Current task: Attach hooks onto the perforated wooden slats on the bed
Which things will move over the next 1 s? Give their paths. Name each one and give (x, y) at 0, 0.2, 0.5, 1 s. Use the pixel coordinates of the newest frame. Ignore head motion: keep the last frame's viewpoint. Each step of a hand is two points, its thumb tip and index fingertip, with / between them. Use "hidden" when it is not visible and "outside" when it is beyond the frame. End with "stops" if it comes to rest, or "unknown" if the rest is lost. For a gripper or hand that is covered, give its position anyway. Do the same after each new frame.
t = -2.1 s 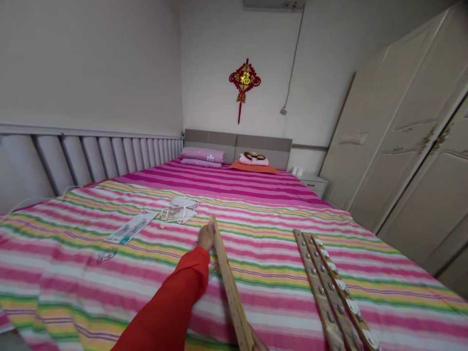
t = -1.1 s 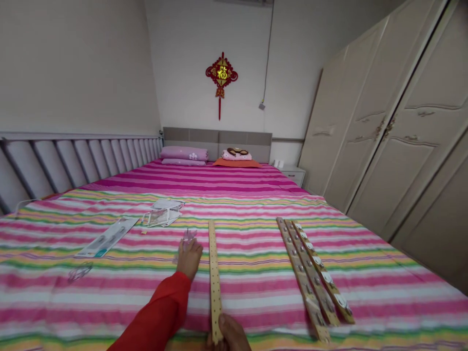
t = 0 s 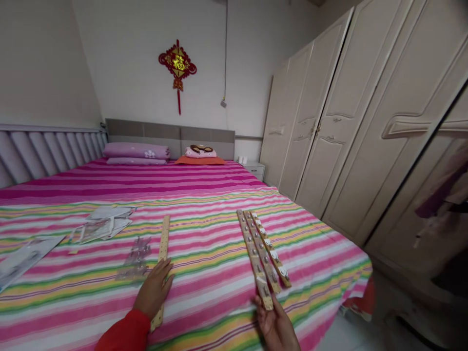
perforated wooden slat: (252, 254) (252, 256) (231, 254) (168, 248)
left hand: (172, 274)/(175, 265) (178, 278)/(180, 267) (211, 287)/(204, 269) (183, 264)/(171, 251)
right hand: (269, 292)/(262, 293) (266, 295)/(261, 299) (243, 292)/(237, 296) (179, 284)/(175, 285)

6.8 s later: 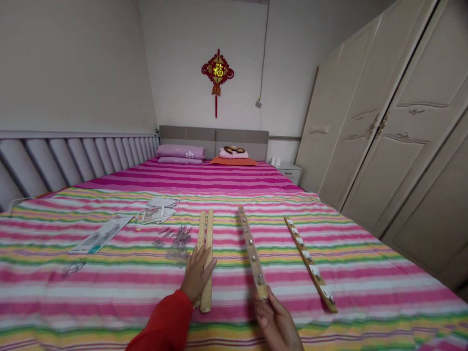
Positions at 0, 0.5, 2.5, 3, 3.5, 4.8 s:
perforated wooden slat: (251, 248) (199, 238) (194, 249) (199, 260) hidden (218, 251)
left hand: (214, 260)/(212, 248) (211, 249)/(202, 238) unknown
right hand: (265, 290)/(264, 289) (204, 269)/(205, 266) (207, 291)/(205, 281) unknown

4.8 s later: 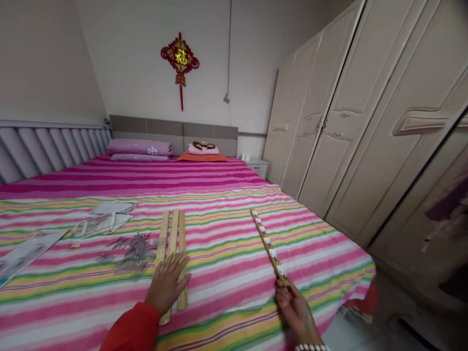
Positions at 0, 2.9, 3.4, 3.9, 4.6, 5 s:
perforated wooden slat: (267, 243) (161, 275) (179, 265) (200, 254) (192, 256) (191, 256)
left hand: (187, 274)/(189, 258) (134, 226)/(138, 231) (146, 236)/(151, 227) (156, 244)/(161, 244) (141, 241)/(142, 236) (135, 243)/(135, 238)

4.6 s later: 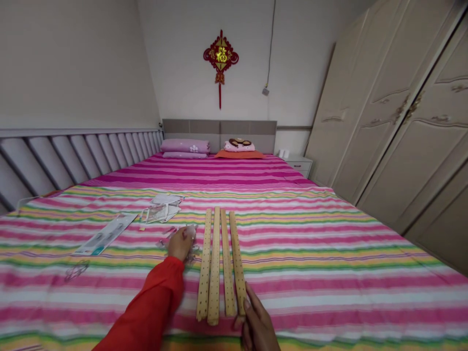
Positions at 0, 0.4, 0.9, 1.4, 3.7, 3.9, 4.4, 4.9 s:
small white hook: hidden hidden hidden hidden (186, 241) (206, 264) (237, 295) (240, 295)
left hand: (189, 233)/(190, 228) (185, 235)/(185, 230) (212, 342)/(214, 322) outside (187, 242)/(180, 239) (204, 269)/(198, 260) (237, 300)/(233, 289) (240, 294)/(238, 294)

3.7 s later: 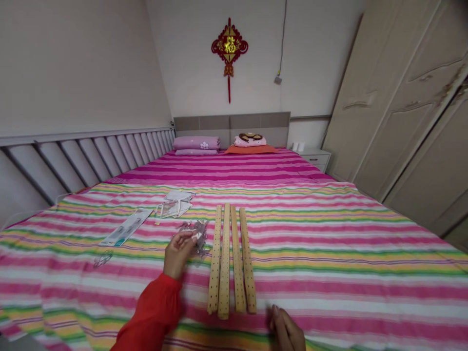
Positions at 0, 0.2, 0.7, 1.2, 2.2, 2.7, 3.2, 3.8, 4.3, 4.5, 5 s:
small white hook: (196, 237) (215, 260) (246, 293) (250, 293) (253, 299) (255, 288) (250, 287) stops
left hand: (197, 238)/(190, 235) (214, 265)/(208, 255) (246, 298)/(242, 287) (250, 292)/(247, 291) (253, 297)/(251, 289) (251, 303)/(246, 292) (250, 289)/(247, 280) (248, 286)/(250, 281) (244, 281)/(250, 281) (243, 287)/(250, 285) (243, 294)/(251, 284)
right hand: (276, 309)/(275, 331) (271, 302)/(272, 324) (256, 287)/(250, 274) (259, 284)/(253, 283) (257, 293)/(253, 292) (255, 277)/(257, 275) (252, 294)/(256, 299) (250, 296)/(252, 302) (260, 287)/(258, 291) (255, 284)/(255, 289) (255, 282)/(257, 290)

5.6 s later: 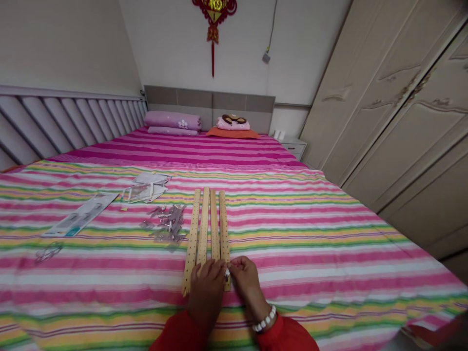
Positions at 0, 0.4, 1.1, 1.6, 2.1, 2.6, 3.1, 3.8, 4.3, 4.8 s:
small white hook: hidden hidden hidden hidden (159, 223) (178, 227) (225, 264) (227, 250) stops
left hand: (217, 277)/(227, 265) (216, 276)/(226, 263) (220, 278)/(228, 265) (170, 222)/(168, 228) (157, 222)/(154, 231) (174, 229)/(173, 230) (226, 259)/(221, 263) (217, 255)/(221, 253) (216, 258)/(224, 249) (218, 258)/(225, 248)
right hand: (229, 263)/(232, 266) (231, 258)/(234, 266) (229, 260)/(233, 266) (235, 256)/(238, 271) (235, 257)/(238, 271) (236, 258)/(239, 271) (227, 260)/(227, 255) (226, 244)/(229, 245) (223, 242)/(225, 243) (224, 242)/(226, 243)

